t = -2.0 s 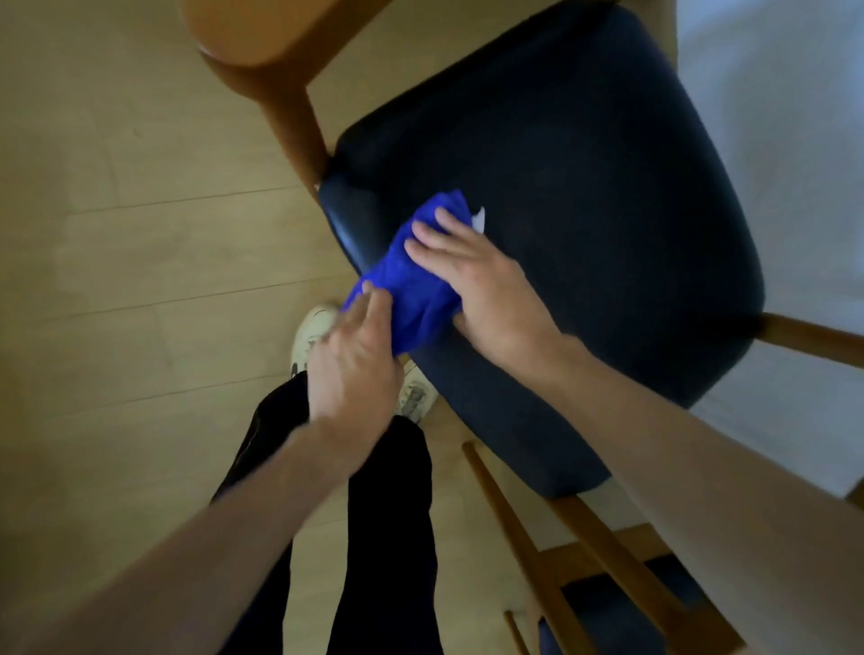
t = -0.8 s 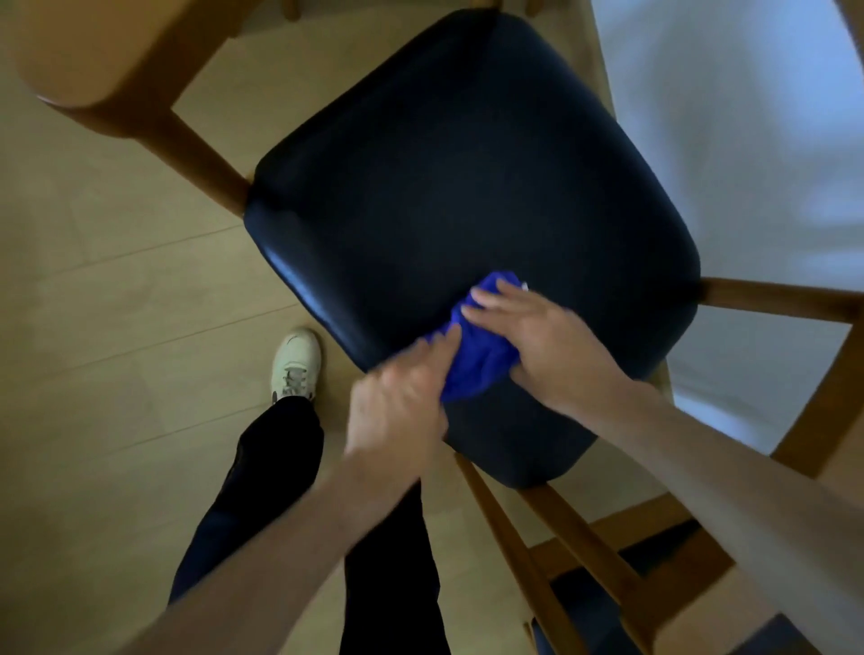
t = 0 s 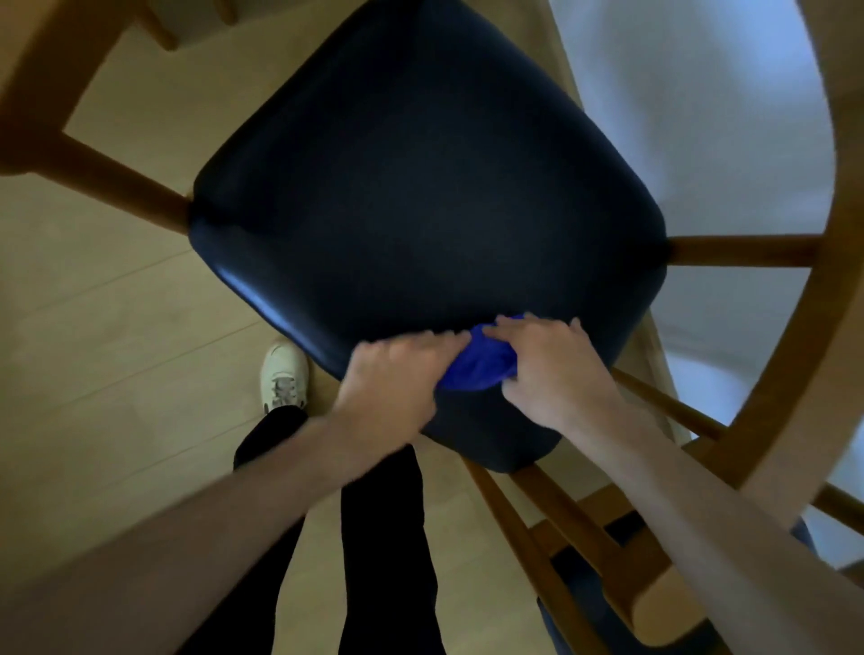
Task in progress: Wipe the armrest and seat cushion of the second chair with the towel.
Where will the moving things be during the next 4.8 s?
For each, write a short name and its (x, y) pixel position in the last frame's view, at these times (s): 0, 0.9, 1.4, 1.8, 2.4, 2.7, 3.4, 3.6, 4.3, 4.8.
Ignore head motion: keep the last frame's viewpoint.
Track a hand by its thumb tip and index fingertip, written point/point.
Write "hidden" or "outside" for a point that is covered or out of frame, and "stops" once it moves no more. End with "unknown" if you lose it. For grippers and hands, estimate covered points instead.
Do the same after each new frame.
blue towel: (479, 358) (471, 385) (559, 346) (526, 395) (517, 429) (641, 316) (529, 409) (492, 428) (370, 396) (496, 443)
left hand: (431, 370)/(472, 318) (435, 366)/(478, 347) (535, 334)/(571, 312) (473, 388)/(510, 370) (484, 418)/(522, 414) (607, 297)/(651, 284) (486, 408)/(527, 399) (444, 438)/(491, 423) (312, 381)/(376, 379) (488, 435)/(514, 426)
right hand: (497, 369)/(481, 314) (453, 415)/(492, 345) (555, 391)/(591, 339) (527, 425)/(557, 373) (505, 451)/(535, 423) (641, 327)/(664, 309) (511, 439)/(544, 407) (470, 457)/(510, 429) (355, 441)/(403, 398) (457, 481)/(507, 457)

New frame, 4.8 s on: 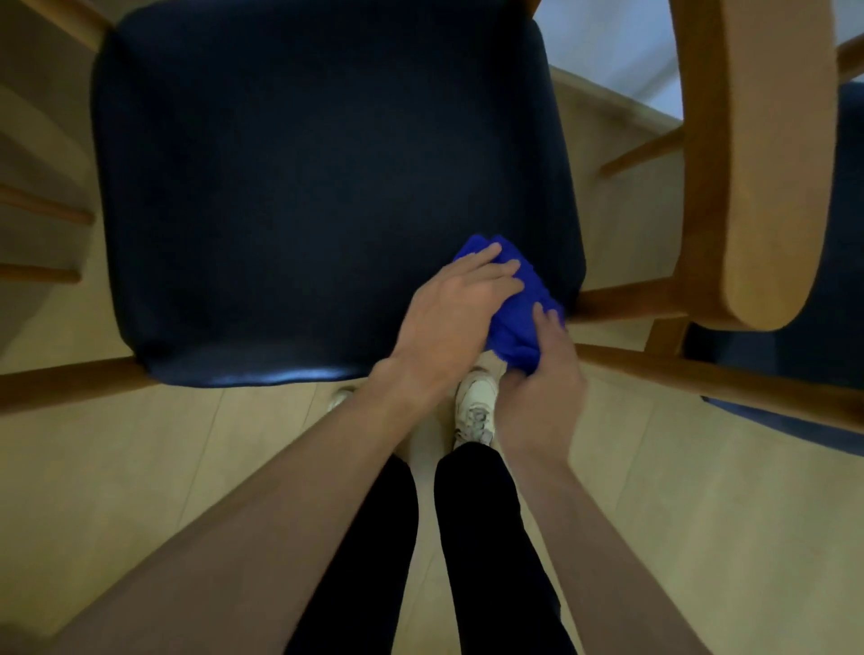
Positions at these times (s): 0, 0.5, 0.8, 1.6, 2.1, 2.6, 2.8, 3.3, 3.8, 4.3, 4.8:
blue towel: (514, 305) (351, 363) (551, 300) (156, 426) (116, 345) (330, 342) (345, 336) (337, 338) (137, 309) (125, 255) (123, 273)
left hand: (495, 305)/(514, 278) (305, 392)/(349, 333) (523, 300)/(553, 270) (118, 475)/(144, 409) (180, 426)/(93, 378) (399, 425)/(346, 381) (381, 418)/(341, 383) (259, 461)/(233, 435) (182, 474)/(149, 448) (209, 463)/(175, 438) (173, 444)/(138, 406)
right hand: (515, 366)/(539, 308) (380, 411)/(384, 341) (555, 359)/(576, 296) (194, 462)/(184, 404) (158, 335)/(86, 337) (366, 335)/(338, 346) (404, 351)/(344, 346) (344, 372)/(309, 370) (117, 378)/(70, 311) (109, 263)/(61, 215) (148, 274)/(65, 243)

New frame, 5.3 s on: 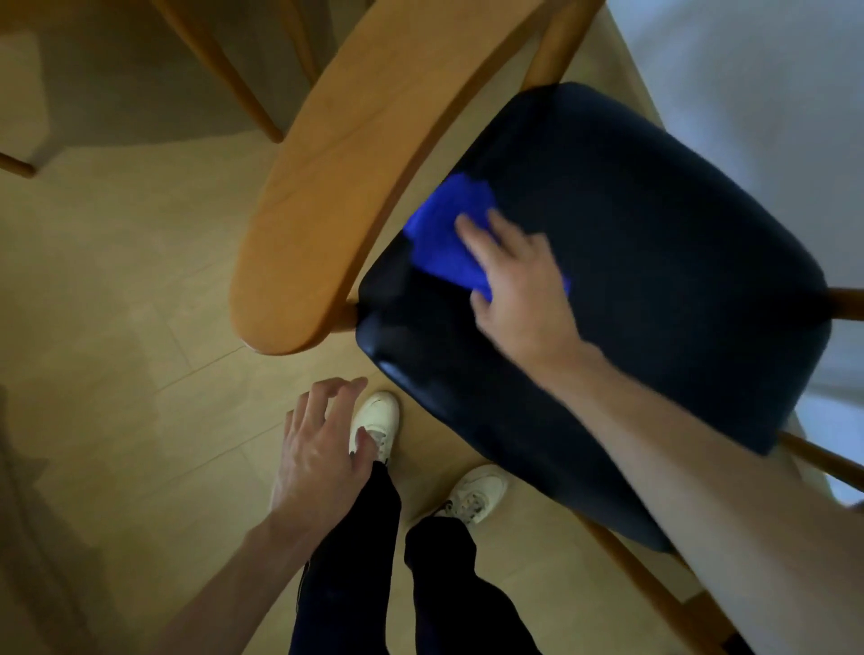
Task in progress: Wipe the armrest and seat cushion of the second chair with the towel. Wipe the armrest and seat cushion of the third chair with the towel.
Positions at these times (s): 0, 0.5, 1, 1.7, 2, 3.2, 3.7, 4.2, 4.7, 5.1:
blue towel: (470, 243) (616, 244) (785, 439) (473, 389) (678, 419) (421, 395) (284, 176) (370, 163) (509, 49) outside
left hand: (362, 435)/(361, 383) (401, 415)/(406, 370) (436, 422)/(447, 375) (347, 426)/(353, 377) (369, 413)/(370, 363) (398, 406)/(373, 312) (212, 114)/(156, 73) (425, 189)/(314, 80) (552, 70)/outside (773, 1)/outside
right hand: (478, 290)/(467, 214) (623, 289)/(642, 213) (758, 455)/(826, 428) (496, 439)/(487, 367) (647, 430)/(711, 404) (415, 471)/(455, 339) (312, 128)/(385, 19) (445, 137)/(439, 136) (590, 30)/(576, 39) outside

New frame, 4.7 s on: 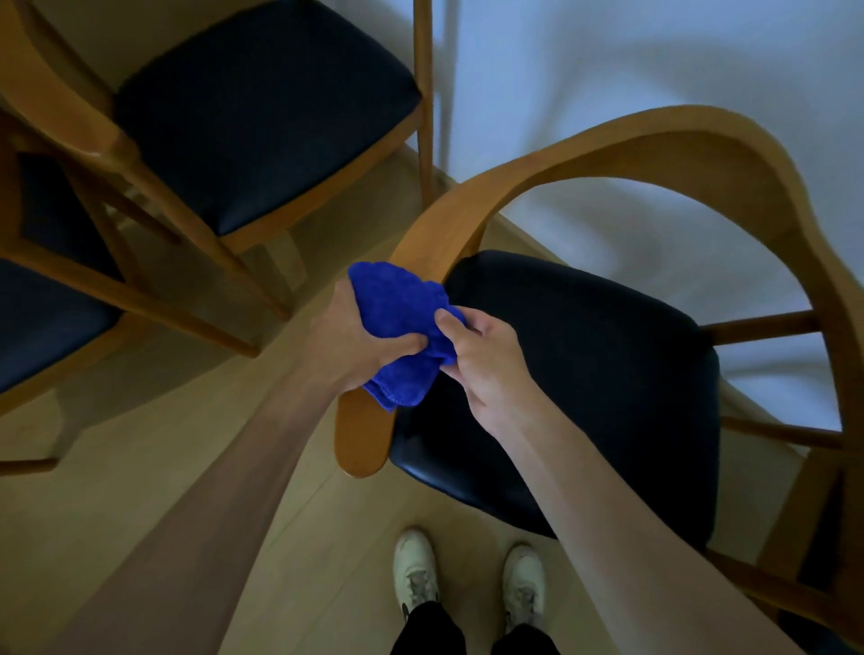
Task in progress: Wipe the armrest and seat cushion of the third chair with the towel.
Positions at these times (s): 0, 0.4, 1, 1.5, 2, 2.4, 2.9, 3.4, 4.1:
blue towel: (404, 330) (490, 259) (542, 245) (238, 154) (4, 96) outside outside outside outside
left hand: (428, 337)/(369, 279) (513, 270)/(460, 210) (570, 251)/(495, 189) (216, 197)/(181, 95) outside outside outside outside outside
right hand: (438, 315)/(434, 312) (525, 255)/(510, 257) (572, 232)/(589, 243) (263, 86)/(270, 105) (3, 11)/(74, 83) (10, 54)/outside outside outside outside

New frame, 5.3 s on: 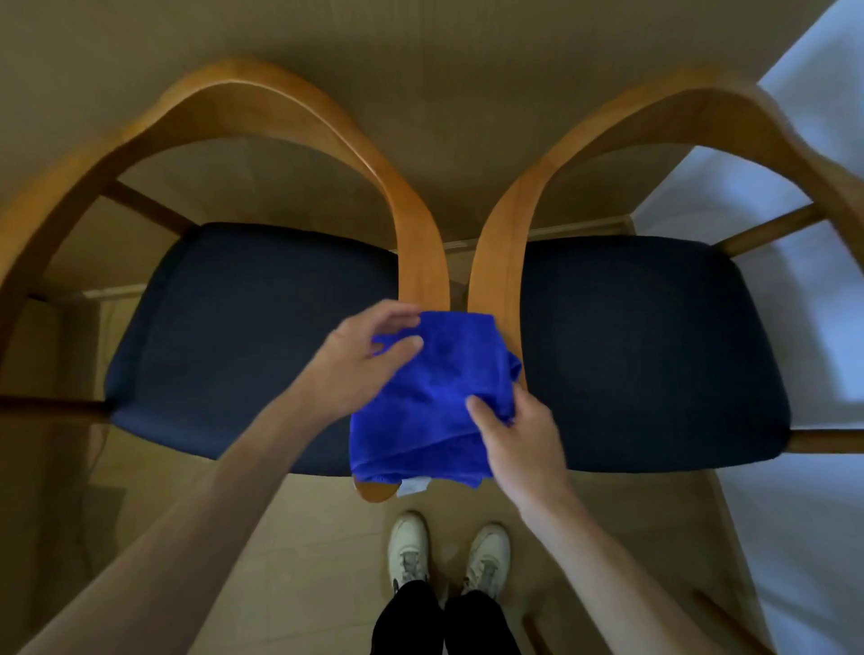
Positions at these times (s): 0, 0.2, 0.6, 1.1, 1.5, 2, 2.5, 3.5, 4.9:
blue towel: (435, 397) (436, 399) (428, 395) (471, 408) (519, 418) (380, 424) (371, 447) (184, 472) (506, 417)
wooden armchair with dark seat: (263, 313) (263, 313) (263, 313) (263, 313) (263, 313) (263, 313) (244, 328) (95, 388) (120, 381)
left hand: (417, 339)/(422, 311) (402, 358)/(363, 326) (398, 374)/(382, 372) (424, 454)/(431, 426) (378, 408)/(355, 384) (369, 409)/(337, 367) (377, 427)/(370, 421) (174, 452)/(183, 454) (507, 392)/(493, 394)
right hand: (467, 394)/(473, 411) (480, 420)/(498, 427) (461, 409)/(500, 345) (441, 388)/(428, 348) (480, 394)/(480, 376) (393, 368)/(423, 341) (366, 411)/(408, 384) (165, 434)/(216, 398) (506, 414)/(517, 371)

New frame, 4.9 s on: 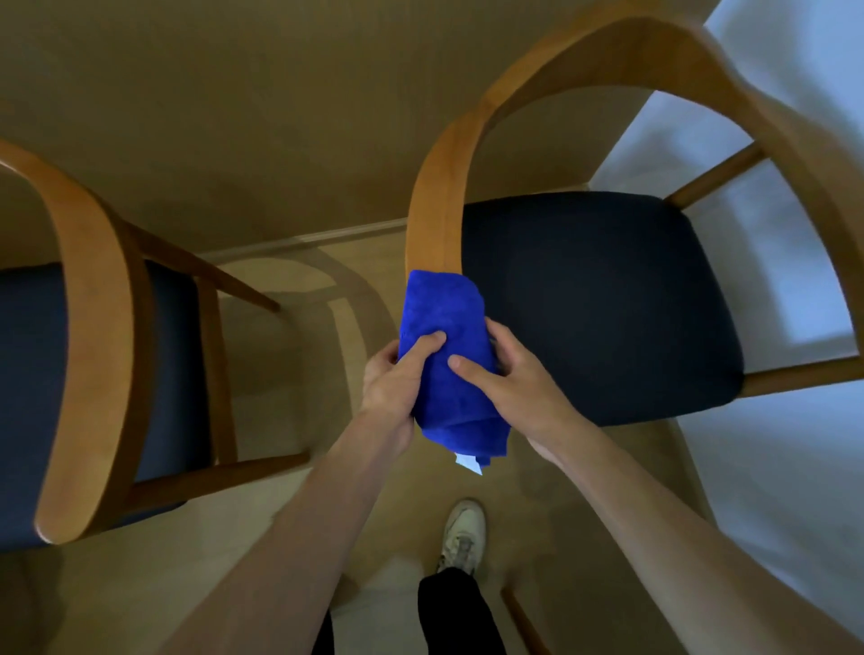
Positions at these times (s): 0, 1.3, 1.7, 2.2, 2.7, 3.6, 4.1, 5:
blue towel: (451, 362) (95, 378) (289, 384) (252, 358) (232, 427) (245, 457) (242, 344) (267, 343)
wooden armchair with dark seat: (598, 281) (365, 316) stops
left hand: (450, 335)/(439, 342) outside (259, 395)/(217, 359) (211, 439)/(231, 385) (175, 365)/(197, 347) (157, 330)/(213, 327) (89, 314)/(159, 309) (145, 326)/(189, 323)
right hand: (449, 356)/(461, 315) (136, 299)/(133, 282) (357, 341)/(377, 312) (195, 333)/(299, 279) (197, 432)/(250, 345) (238, 483)/(245, 406) (199, 313)/(266, 233) (226, 308)/(327, 252)

